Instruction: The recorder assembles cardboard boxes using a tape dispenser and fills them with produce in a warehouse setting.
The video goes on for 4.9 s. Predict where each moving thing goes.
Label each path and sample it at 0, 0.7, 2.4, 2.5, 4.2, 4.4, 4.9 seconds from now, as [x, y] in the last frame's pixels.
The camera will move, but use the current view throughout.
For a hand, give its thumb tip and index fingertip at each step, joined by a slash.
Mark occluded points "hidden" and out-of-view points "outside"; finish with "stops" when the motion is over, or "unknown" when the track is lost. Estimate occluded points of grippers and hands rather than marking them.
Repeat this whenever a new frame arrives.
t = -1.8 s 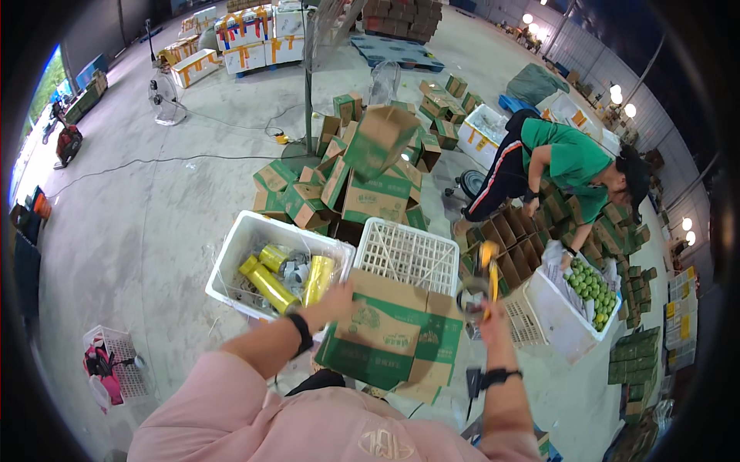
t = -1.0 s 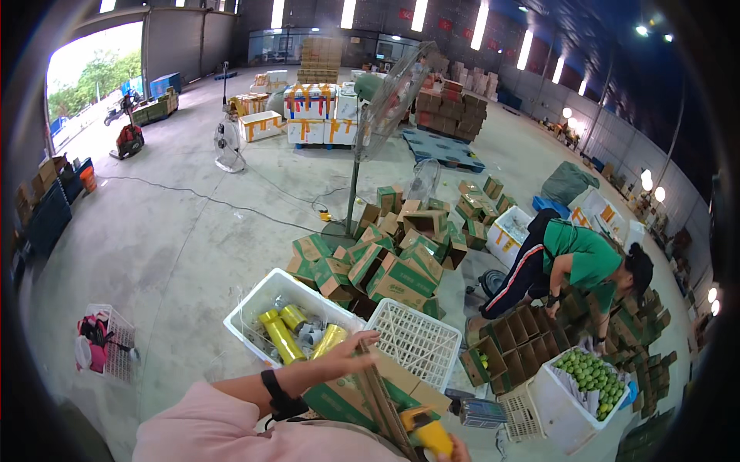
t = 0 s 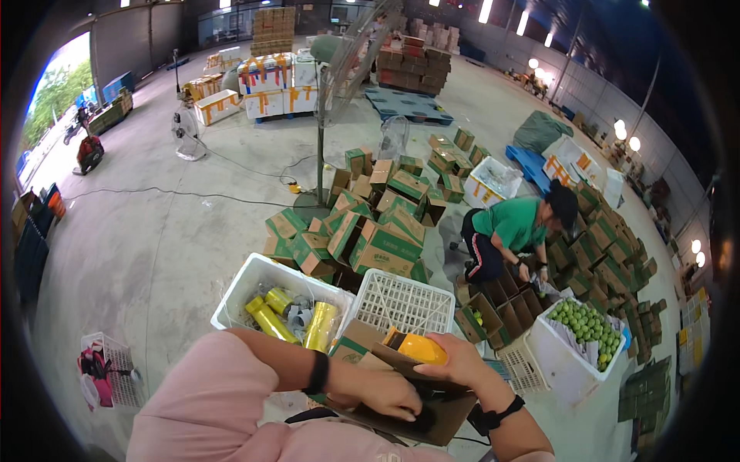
yellow tape dispenser: [416, 348] [437, 370] [405, 329] [407, 328] [475, 436] [443, 403] [452, 401]
green and brown cardboard box: [399, 395] [378, 400] [454, 391] [451, 391] [439, 381] [421, 358] [419, 239]
green and brown cardboard box: [356, 344] [356, 344] [356, 344] [356, 344] [356, 344] [356, 344] [387, 380]
left hand: [402, 416]/[410, 410] [397, 429]/[413, 421] [411, 419]/[429, 391] [409, 417]/[427, 390] [395, 429]/[415, 404] [405, 400]/[420, 374] [355, 357]/[345, 334]
right hand: [424, 371]/[434, 339] [465, 375]/[464, 354] [385, 318]/[398, 307] [397, 316]/[409, 306] [471, 433]/[480, 420] [445, 409]/[456, 395] [454, 414]/[454, 408]

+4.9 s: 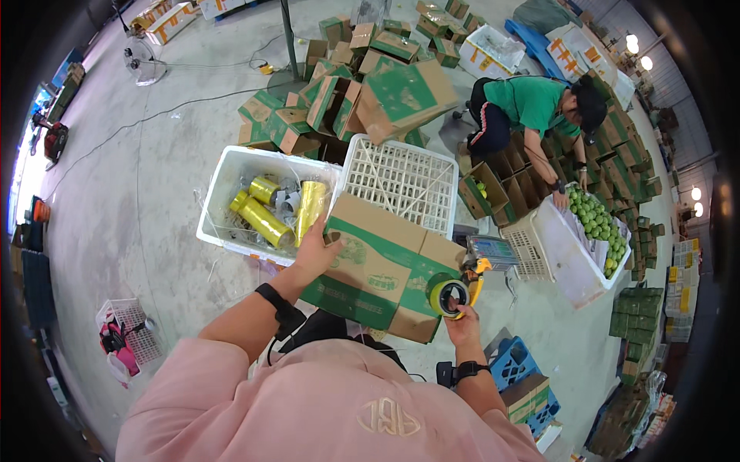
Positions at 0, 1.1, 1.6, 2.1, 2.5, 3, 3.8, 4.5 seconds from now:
yellow tape dispenser: [457, 289] [480, 237] [467, 223] [434, 266] [455, 239] [420, 279] [348, 209] [444, 312]
green and brown cardboard box: [405, 99] [435, 143] stops
green and brown cardboard box: [382, 268] [425, 282] [393, 291] [381, 293] [398, 272] [361, 291] [381, 276] [383, 289]
left hand: [340, 243]/[326, 216] [353, 257]/[354, 226] [449, 343]/[483, 325] [361, 344]/[383, 324] [348, 230]/[339, 194] [368, 281]/[372, 243] [385, 312]/[398, 276] [360, 300]/[365, 273]
right hand: [460, 305]/[459, 296] [463, 268]/[480, 229] [485, 228]/[487, 207] [458, 278]/[454, 245] [475, 251]/[470, 229] [429, 317]/[459, 270] [316, 200]/[338, 178] [436, 320]/[443, 299]

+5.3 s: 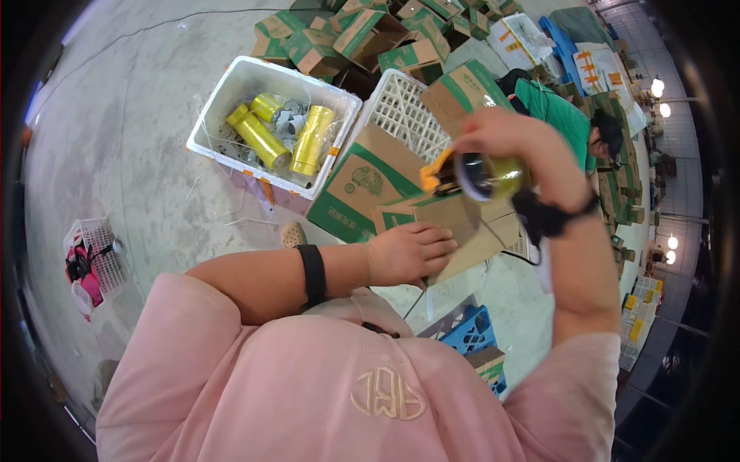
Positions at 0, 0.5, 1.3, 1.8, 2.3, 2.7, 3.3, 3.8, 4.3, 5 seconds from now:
yellow tape dispenser: [474, 174] [451, 251] [458, 248] [482, 254] [491, 239] [462, 172] [562, 182] [478, 194] [524, 192] [389, 69]
green and brown cardboard box: [451, 237] [453, 203] [481, 7] [537, 84] stops
green and brown cardboard box: [364, 188] [364, 188] [390, 209] [386, 229] [440, 217] [440, 228] [417, 219] [417, 202] [413, 200] [413, 187]
left hand: [419, 285]/[448, 258] [421, 256]/[440, 222] [341, 187]/[339, 154] [362, 146]/[373, 135] [407, 155]/[411, 116] [434, 199]/[445, 187] [433, 262]/[465, 248] [365, 193]/[380, 154] [409, 153]/[408, 125] [420, 244]/[445, 202]
right hand: [458, 157]/[467, 152] [457, 256]/[469, 242] [458, 262]/[454, 258] [480, 276]/[483, 267] [486, 264]/[501, 238] [468, 202]/[478, 166] [563, 197]/[570, 181] [493, 212]/[492, 190] [521, 227]/[543, 194] [373, 49]/[395, 45]

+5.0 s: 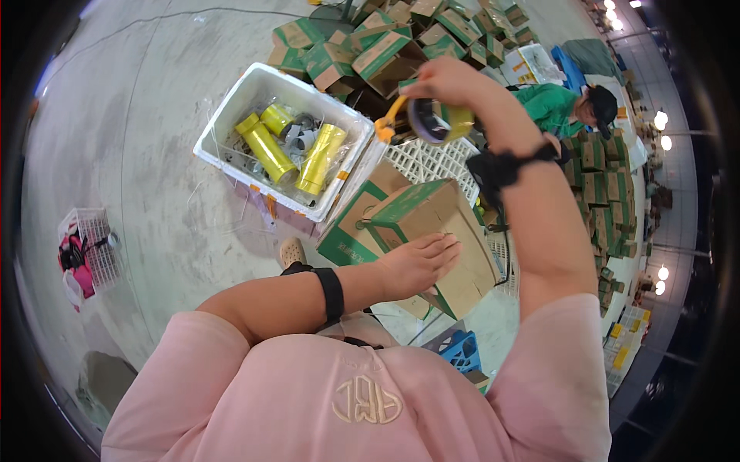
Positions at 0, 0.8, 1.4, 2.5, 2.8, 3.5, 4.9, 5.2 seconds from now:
yellow tape dispenser: [423, 118] [495, 337] [529, 184] [489, 256] [548, 177] [486, 292] [524, 227] [498, 233]
green and brown cardboard box: [434, 245] [497, 316] [489, 291] [538, 265] [525, 33] [471, 28] stops
green and brown cardboard box: [361, 219] [361, 219] [361, 219] [361, 219] [361, 219] [375, 248] [381, 263] [365, 268]
left hand: [430, 292]/[459, 257] [422, 281]/[440, 264] [403, 302]/[434, 274] [460, 217]/[456, 168] [434, 145]/[432, 110] [379, 217]/[391, 200] [472, 322]/[495, 307] [443, 309]/[462, 291]
right hand: [411, 96]/[432, 92] [496, 348]/[507, 324] [527, 168]/[538, 170] [497, 254]/[506, 234] [543, 203]/[545, 191] [480, 301]/[481, 294] [539, 241]/[544, 224] [522, 246]/[523, 219]

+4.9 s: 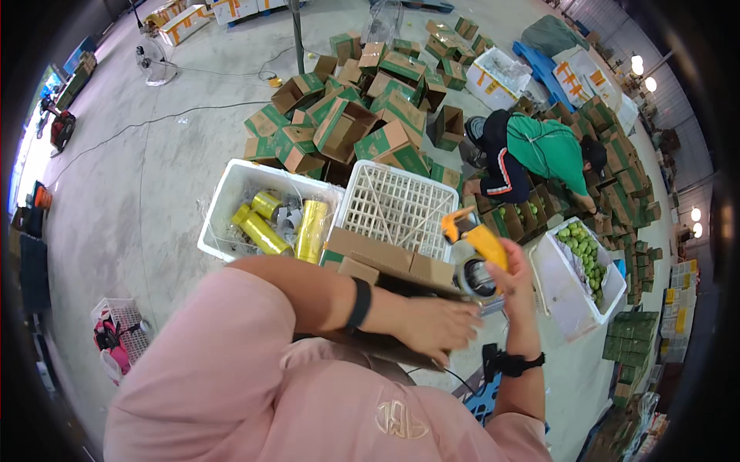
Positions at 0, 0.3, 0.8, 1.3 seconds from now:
yellow tape dispenser: [476, 252] [436, 271] [445, 270] [423, 302]
green and brown cardboard box: [387, 318] [376, 327] [374, 297] [371, 314]
left hand: [437, 364]/[464, 344] [401, 356]/[423, 335] [354, 266]/[341, 237] [363, 286]/[359, 255]
right hand: [495, 262]/[503, 240] [467, 276]/[465, 246] [462, 282]/[460, 258] [427, 334]/[456, 295]

